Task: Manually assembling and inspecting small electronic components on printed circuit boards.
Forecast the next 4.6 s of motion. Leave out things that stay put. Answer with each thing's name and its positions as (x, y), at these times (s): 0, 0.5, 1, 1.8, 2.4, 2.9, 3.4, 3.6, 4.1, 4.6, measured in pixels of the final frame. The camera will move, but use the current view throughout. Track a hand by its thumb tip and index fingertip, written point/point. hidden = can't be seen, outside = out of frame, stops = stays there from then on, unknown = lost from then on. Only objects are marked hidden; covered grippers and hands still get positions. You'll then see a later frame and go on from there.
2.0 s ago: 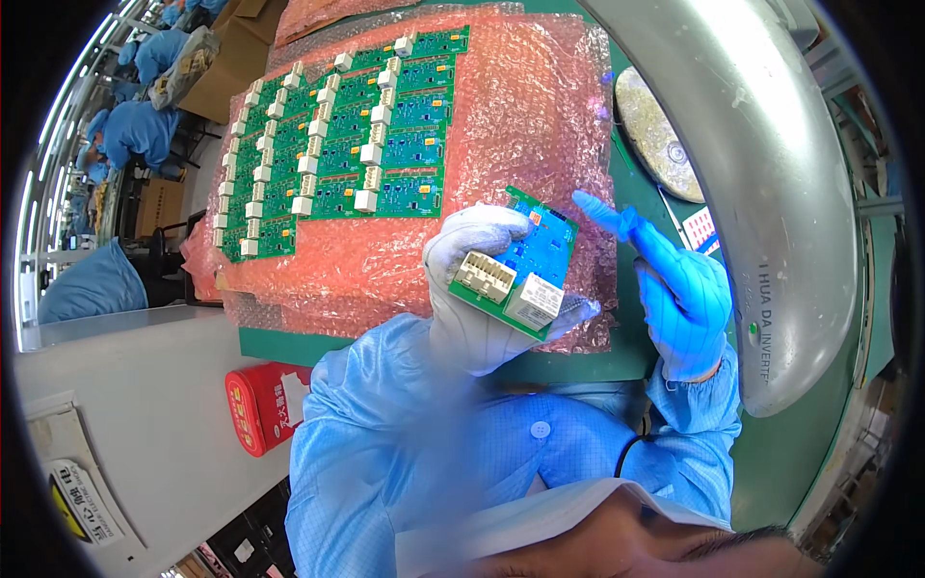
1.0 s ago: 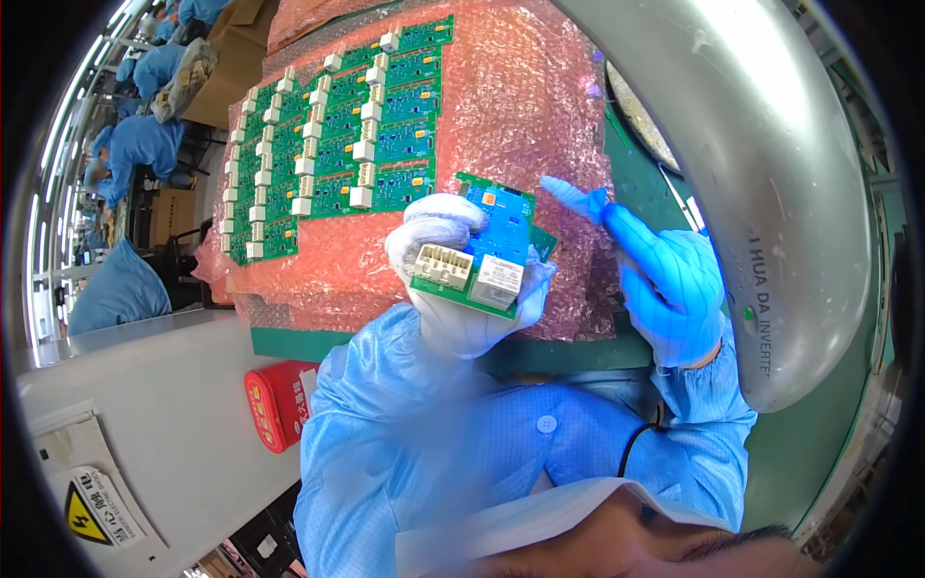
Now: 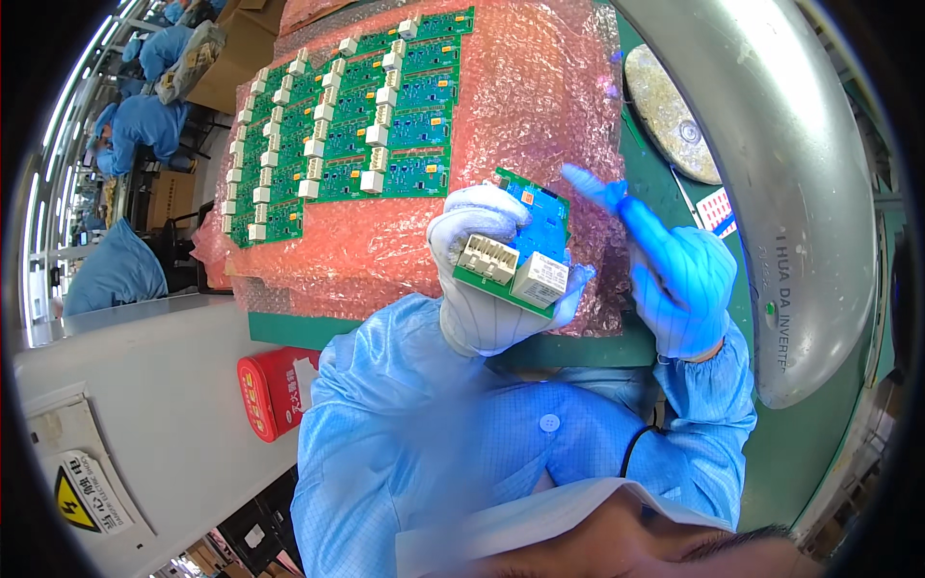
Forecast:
green circuit board with white connectors: (520, 243) (526, 197) (525, 198) (539, 205) (538, 208) stops
cloth-wrapped swab tool: (606, 194) (611, 195) (588, 229) (606, 221) (607, 218) (609, 217) (603, 231) (605, 221) (598, 231) (602, 223)
left hand: (575, 267)/(538, 219) (463, 149)/(498, 147) (488, 153)/(525, 171) (497, 160)/(548, 177) (506, 161)/(546, 183) (511, 162)/(555, 182) (513, 165)/(554, 186) (514, 167)/(553, 188) (513, 172)/(535, 185) (513, 171)/(540, 193)
right hand: (633, 233)/(598, 193) (657, 237)/(640, 190) (639, 249)/(628, 220) (650, 251)/(640, 220) (650, 249)/(642, 223) (650, 247)/(646, 222) (647, 257)/(641, 232) (646, 254)/(641, 228) (645, 260)/(635, 233) (653, 253)/(656, 219)

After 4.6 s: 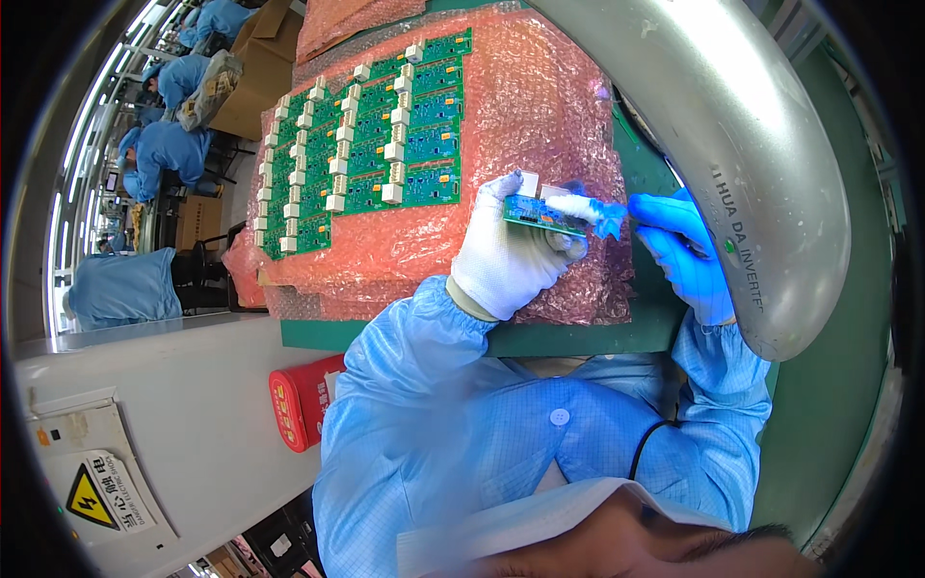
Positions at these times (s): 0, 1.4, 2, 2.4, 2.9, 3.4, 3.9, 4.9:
cloth-wrapped swab tool: (600, 214) (590, 230) (593, 234) (606, 224) (604, 222) (597, 231) (606, 223) (601, 216)
left hand: (515, 174)/(539, 191) (519, 175)/(554, 189) (513, 171)/(552, 187) (496, 173)/(543, 178) (508, 171)/(530, 190) (515, 174)/(543, 189) stops
right hand: (651, 238)/(648, 204) (636, 243)/(628, 221) (638, 250)/(632, 226) (650, 248)/(648, 219) (649, 242)/(645, 217) (649, 245)/(640, 221) stops

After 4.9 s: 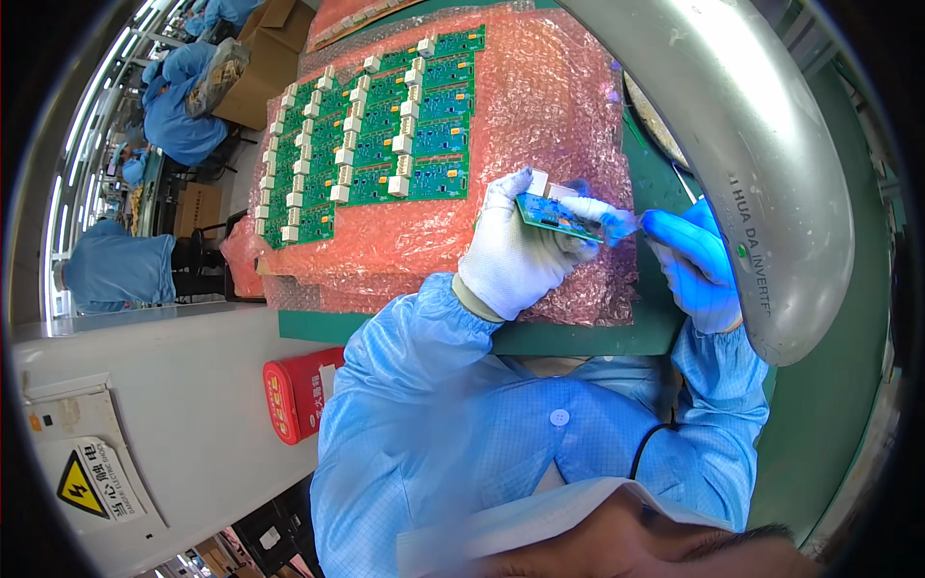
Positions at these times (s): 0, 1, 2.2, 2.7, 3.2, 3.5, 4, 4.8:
green circuit board with white connectors: (554, 210) (561, 210) (558, 213) (554, 213) (554, 211) (553, 209) (573, 251) (596, 243)
cloth-wrapped swab tool: (611, 218) (597, 239) (612, 227) (613, 230) (616, 213) (642, 164) (687, 220) hidden
left hand: (529, 169)/(557, 194) (524, 171)/(548, 184) (533, 174)/(558, 189) (534, 181)/(576, 190) (526, 167)/(595, 186) (548, 199)/(518, 147) (614, 328)/(545, 183) (618, 284)/(590, 207)
right hand: (656, 254)/(655, 229) (640, 256)/(636, 234) (651, 255)/(647, 231) (654, 251)/(652, 229) (657, 244)/(653, 214) (682, 215)/(686, 186) (710, 271)/(711, 248) (664, 302)/(665, 279)

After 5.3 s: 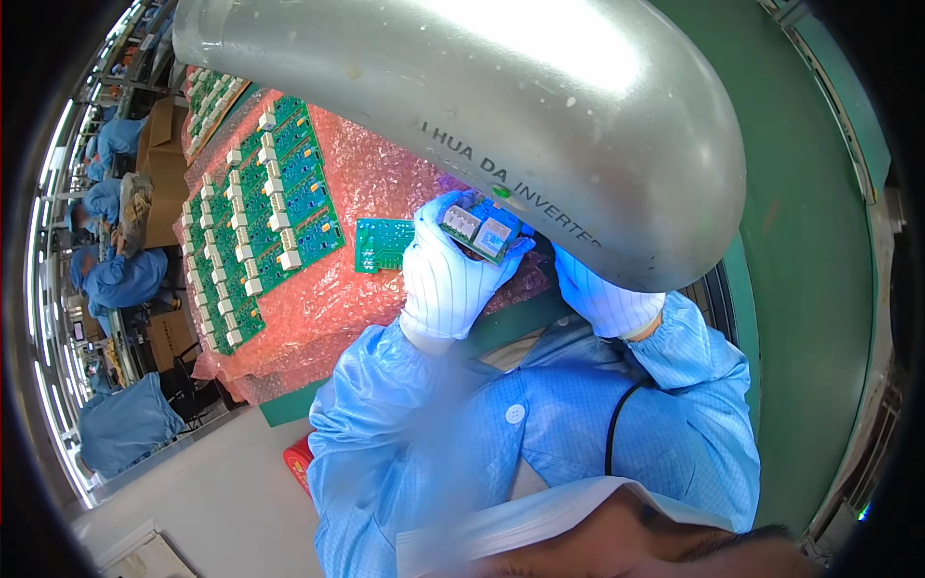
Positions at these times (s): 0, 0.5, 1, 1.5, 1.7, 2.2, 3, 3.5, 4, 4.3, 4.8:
green circuit board with white connectors: (483, 228) (476, 238) (446, 259) (430, 248) (415, 236) (402, 233) (392, 188) (396, 196) (390, 272) (387, 266) (383, 260)
cloth-wrapped swab tool: hidden hidden (537, 209) (465, 212) (513, 170) (520, 162) (527, 153) (522, 141) (511, 139) (497, 140) (489, 144)
left hand: (526, 248)/(458, 195) (531, 255)/(463, 195) (520, 291)/(385, 226) (513, 278)/(378, 211) (499, 257)/(349, 198) (503, 267)/(323, 205) (338, 179)/(365, 169) (423, 214)/(313, 151) (453, 258)/(293, 243) (442, 249)/(315, 231) (446, 258)/(311, 211)

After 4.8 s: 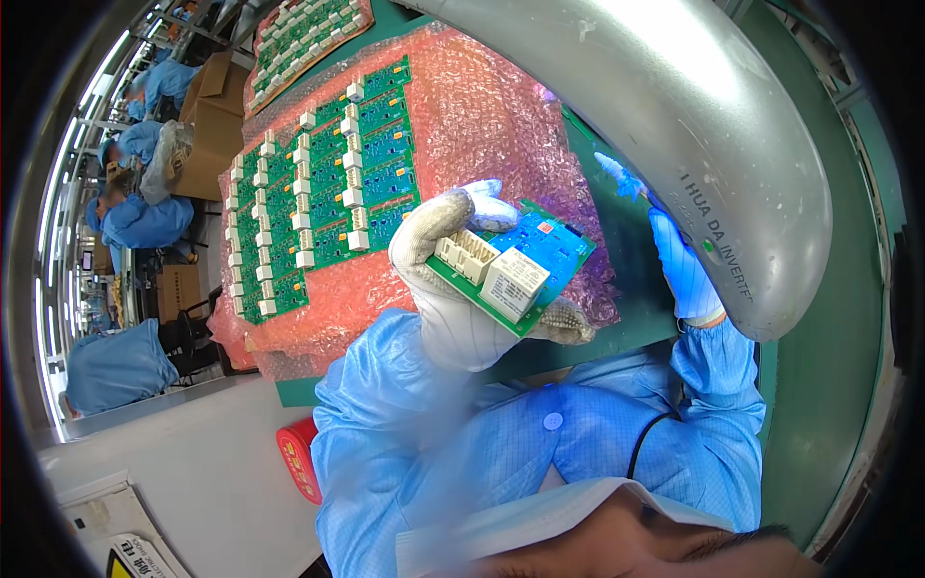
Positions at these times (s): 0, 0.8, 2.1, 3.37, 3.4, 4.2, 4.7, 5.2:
green circuit board with white connectors: (517, 264) (521, 271) (627, 310) hidden hidden hidden hidden hidden
green circuit board with white connectors: (459, 246) (459, 246) (459, 246) (590, 241) (592, 239) (543, 203) (525, 201) (541, 202)
cloth-wrapped swab tool: (626, 179) (620, 180) (607, 191) stops
blue marker pen: (672, 222) (672, 222) (672, 222) (672, 222) (672, 222) (672, 222) (670, 199) (667, 175)
left hand: (568, 275)/(459, 194) (555, 250)/(475, 215) (622, 370)/(616, 277) (554, 277)/(520, 182) (556, 276)/(521, 178) (538, 266)/(474, 165) (501, 255)/(476, 166) (489, 217)/(483, 168)
right hand: (659, 206)/(665, 187) (663, 209)/(675, 195) (672, 253)/(648, 240) (704, 179)/(708, 129) (705, 182)/(712, 136) (689, 173)/(697, 153) (708, 192)/(719, 158) (643, 155)/(623, 132)

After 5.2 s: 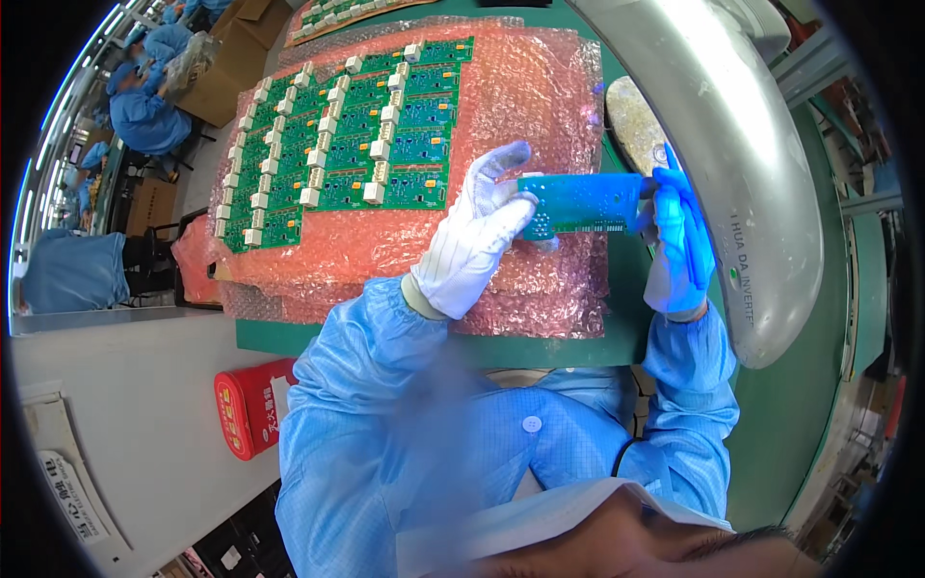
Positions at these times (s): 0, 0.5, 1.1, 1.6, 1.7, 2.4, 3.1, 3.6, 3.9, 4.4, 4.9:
green circuit board with white connectors: (581, 204) (574, 214) (575, 230) (585, 237) (580, 236) (579, 252) (580, 236) (573, 230) (577, 228) (542, 202) (538, 204)
blue marker pen: (688, 217) (669, 224) (680, 271) (657, 293) (669, 276) (671, 233) (677, 230) (676, 241) (677, 228) (666, 213) (587, 259)
left hand: (526, 202)/(528, 158) (540, 242)/(546, 184) (542, 257)/(551, 213) (553, 258)/(553, 212) (546, 260)/(548, 216) (533, 282)/(543, 228) (506, 252)/(533, 220) (516, 243)/(517, 218) (518, 241)/(517, 170) (528, 209)/(539, 162) (480, 173)/(544, 176)
right hand: (671, 194)/(657, 169) (648, 205)/(643, 180) (702, 264)/(659, 238) (688, 280)/(649, 270) (694, 276)/(653, 266) (651, 223)/(639, 195) (649, 233)/(642, 198) (642, 235)/(640, 207) (648, 223)/(638, 192) (630, 224)/(631, 201) (651, 240)/(655, 225)

